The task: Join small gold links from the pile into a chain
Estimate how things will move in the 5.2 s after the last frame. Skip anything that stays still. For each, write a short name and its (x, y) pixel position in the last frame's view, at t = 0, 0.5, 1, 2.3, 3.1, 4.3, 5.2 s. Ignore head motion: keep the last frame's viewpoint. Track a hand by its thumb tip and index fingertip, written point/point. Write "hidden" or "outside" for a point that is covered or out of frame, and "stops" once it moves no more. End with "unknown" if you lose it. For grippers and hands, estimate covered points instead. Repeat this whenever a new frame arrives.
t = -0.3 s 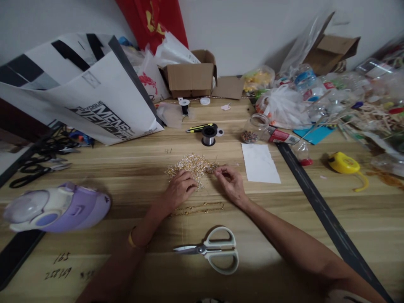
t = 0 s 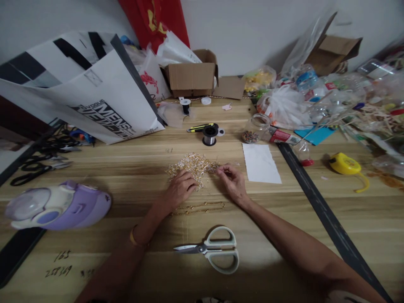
short gold link chain: (216, 171) (216, 171) (215, 171) (212, 177) (204, 188) stops
small gold link: hidden hidden hidden (194, 187) (201, 186) stops
left hand: (197, 186)/(197, 188) (195, 188)/(194, 191) (197, 190)/(195, 193) (195, 185)/(195, 189) (204, 188)/(201, 187) stops
right hand: (218, 171)/(218, 174) (218, 172)/(218, 174) (217, 173)/(217, 175) (214, 179)/(213, 181) (210, 192)/(208, 193) stops

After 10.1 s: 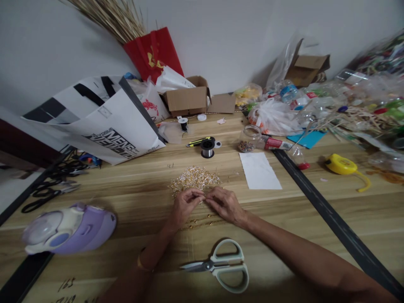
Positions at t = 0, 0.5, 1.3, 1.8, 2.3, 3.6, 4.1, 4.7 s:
short gold link chain: (204, 198) (203, 199) (204, 201) (204, 200) (206, 201) (224, 176) stops
left hand: (205, 198)/(203, 195) (204, 198)/(202, 195) (203, 199)/(205, 196) (203, 201)/(206, 197) (203, 201)/(206, 199) (196, 189)/(199, 189) (208, 187)/(211, 189) (209, 190)/(217, 184)
right hand: (207, 200)/(207, 201) (206, 203)/(206, 196) (205, 205)/(207, 201) (207, 203)/(205, 203) (207, 202)/(205, 203) (226, 175)/(225, 178) stops

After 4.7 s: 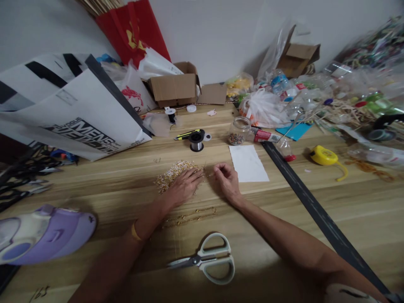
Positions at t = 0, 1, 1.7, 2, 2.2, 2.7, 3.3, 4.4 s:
short gold link chain: (213, 170) (208, 174) (201, 180) (210, 173) (213, 172) (213, 170) (214, 169) (208, 172)
left hand: (197, 185)/(205, 179) (185, 195)/(187, 196) (185, 192)/(188, 193) (186, 191)/(189, 192) (186, 188)/(192, 186) (194, 188)/(197, 190) (192, 181)/(193, 184) (189, 188)/(195, 186)
right hand: (215, 168)/(215, 171) (211, 173)/(210, 175) (203, 181)/(202, 184) (211, 171)/(211, 174) (214, 167)/(215, 171) (214, 167)/(215, 171) (215, 166)/(216, 171) (210, 173)/(210, 175)

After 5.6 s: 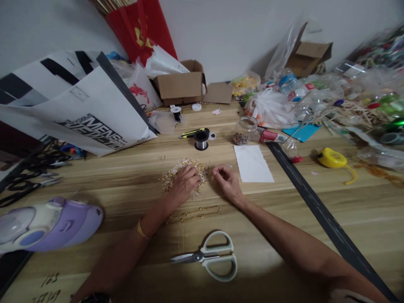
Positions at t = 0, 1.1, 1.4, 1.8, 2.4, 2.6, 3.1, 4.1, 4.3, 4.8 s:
short gold link chain: (212, 172) (209, 175) (201, 186) (196, 195) stops
small gold link: hidden hidden (192, 186) (193, 193) (195, 193) stops
left hand: (201, 181)/(200, 185) (200, 179)/(200, 182) (192, 187)/(191, 192) (194, 193)/(193, 196) (194, 195)/(193, 199) stops
right hand: (214, 172)/(214, 175) (211, 177)/(211, 180) (203, 189)/(203, 192) (200, 199)/(199, 201) stops

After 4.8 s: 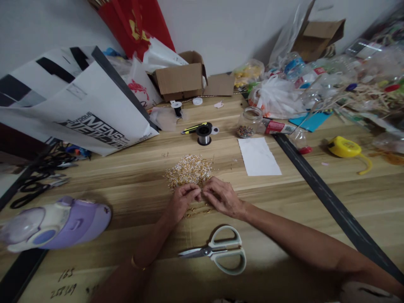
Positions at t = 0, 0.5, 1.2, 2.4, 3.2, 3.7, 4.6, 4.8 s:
short gold link chain: (201, 190) (201, 191) (200, 192) (198, 194) (200, 192) (201, 186) (203, 182) (203, 182)
left hand: (201, 191)/(200, 196) (200, 191)/(199, 195) (200, 191)/(198, 195) (199, 191)/(197, 194) (199, 192)/(198, 194) (190, 186)/(190, 188) (191, 186)/(196, 186) (193, 189)/(195, 191)
right hand: (206, 193)/(205, 196) (205, 193)/(203, 196) (203, 194)/(201, 194) (201, 198)/(202, 190) (204, 193)/(201, 195) (205, 189)/(203, 191) (207, 184)/(207, 187) (207, 184)/(207, 188)

